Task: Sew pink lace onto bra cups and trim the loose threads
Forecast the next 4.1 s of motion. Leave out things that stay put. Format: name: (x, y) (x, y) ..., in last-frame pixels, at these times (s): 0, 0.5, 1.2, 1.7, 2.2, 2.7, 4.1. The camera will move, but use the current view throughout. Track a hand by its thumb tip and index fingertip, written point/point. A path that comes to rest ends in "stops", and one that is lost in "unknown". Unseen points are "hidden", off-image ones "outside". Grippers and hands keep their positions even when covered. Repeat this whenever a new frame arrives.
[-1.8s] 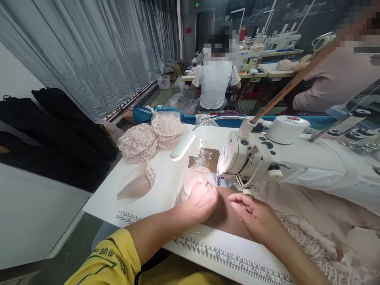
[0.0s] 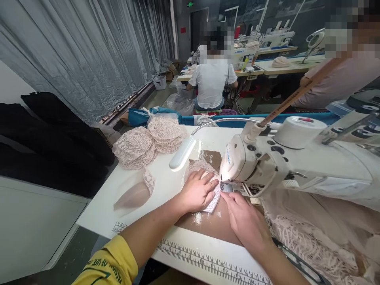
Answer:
pink lace bra cup: (202, 186) (168, 201) (168, 201) (156, 196) (133, 202) stops
pink lace bra cup: (134, 192) (137, 190) outside outside outside outside (208, 279)
left hand: (216, 194)/(220, 182) (146, 207)/(148, 185) (173, 263)/(188, 281) (162, 217)/(164, 203) outside/(208, 264) outside/(221, 271) outside/(212, 266)
right hand: (235, 205)/(223, 194) (228, 207)/(223, 198) outside/(185, 270) unknown

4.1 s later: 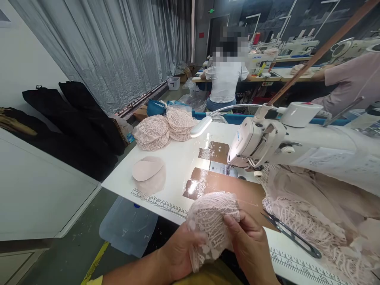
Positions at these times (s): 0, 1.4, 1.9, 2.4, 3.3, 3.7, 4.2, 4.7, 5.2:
pink lace bra cup: (213, 224) (215, 224) (221, 219) (193, 149) (206, 177) (210, 173) (210, 170) (213, 190) (216, 203)
left hand: (203, 231)/(216, 217) (219, 203)/(213, 206) (226, 196)/(220, 203) (192, 154)/(189, 160) (228, 177)/(229, 181) (228, 176)/(230, 177) (221, 174)/(227, 169) (209, 188)/(221, 193) (225, 191)/(231, 183)
right hand: (227, 216)/(226, 222) (221, 198)/(224, 208) (227, 193)/(231, 204) (249, 187)/(248, 195) (242, 190)/(226, 180) (243, 188)/(228, 177) (242, 188)/(227, 178) stops

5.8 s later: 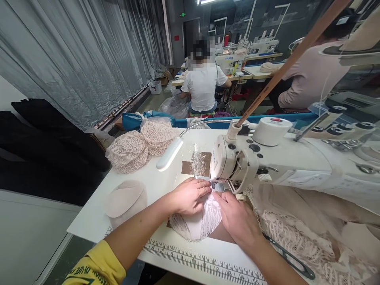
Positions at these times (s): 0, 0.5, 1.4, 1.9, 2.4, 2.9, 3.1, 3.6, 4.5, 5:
pink lace bra cup: (197, 214) (189, 202) (188, 201) (188, 201) (189, 201) (189, 203) (189, 202) (189, 202) (190, 187) (189, 181)
left hand: (202, 203)/(212, 189) (203, 208)/(202, 208) (202, 217)/(211, 217) (204, 217)/(213, 217) (207, 214)/(214, 204) (205, 212)/(208, 209) (206, 213)/(206, 208) (205, 211)/(208, 206) (202, 199)/(212, 186) (201, 195)/(214, 191)
right hand: (224, 201)/(214, 193) (230, 205)/(219, 200) (233, 232)/(214, 218) (232, 227)/(216, 214) (236, 226)/(217, 214) (237, 228)/(216, 215) (236, 228)/(216, 215) (235, 227)/(216, 215) (226, 207)/(213, 199) (227, 203)/(213, 191)

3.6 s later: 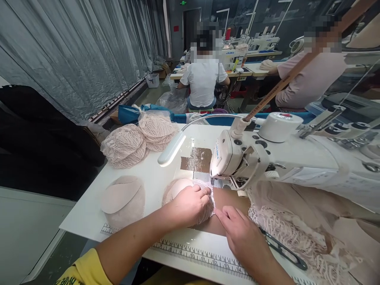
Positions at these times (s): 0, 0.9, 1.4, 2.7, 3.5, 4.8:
pink lace bra cup: (188, 198) (189, 183) (189, 177) (193, 198) (194, 193) (194, 194)
left hand: (205, 207)/(207, 202) (201, 195)/(211, 183) (200, 191)/(213, 187) (203, 193)/(202, 191) (207, 194)/(211, 187) (200, 189)/(198, 188)
right hand: (234, 223)/(215, 211) (225, 203)/(212, 195) (226, 199)/(212, 188) (227, 193)/(216, 186) (224, 197)/(213, 191) (226, 201)/(215, 198)

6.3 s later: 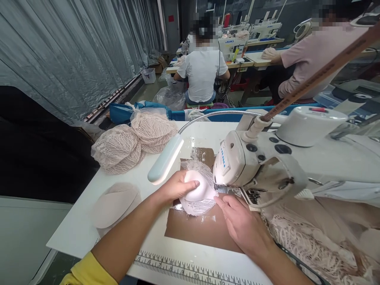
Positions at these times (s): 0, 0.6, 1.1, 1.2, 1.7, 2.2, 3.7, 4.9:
left hand: (203, 182)/(201, 181) (196, 184)/(194, 177) (184, 184)/(175, 185) (189, 185)/(185, 190) (205, 199)/(208, 198) (211, 206)/(214, 200) (208, 213)/(211, 212) (211, 201)/(214, 192)
right hand: (230, 208)/(216, 197) (230, 207)/(215, 195) (231, 205)/(219, 195) (230, 205)/(218, 196) (226, 210)/(211, 202) (232, 210)/(215, 201) (229, 216)/(212, 210) (229, 206)/(215, 196)

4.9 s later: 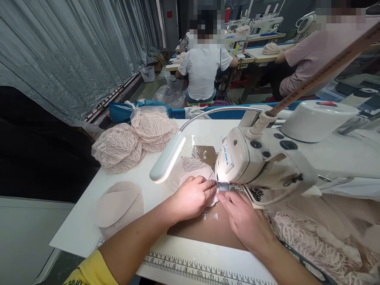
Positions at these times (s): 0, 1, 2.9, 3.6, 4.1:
pink lace bra cup: (120, 207) (120, 207) (110, 237) (201, 241) (209, 241)
pink lace bra cup: (196, 180) (195, 179) (179, 164) stops
left hand: (213, 199)/(217, 190) (213, 207)/(217, 202) (116, 211)/(113, 212) (196, 191)/(201, 185) (198, 186)/(199, 191)

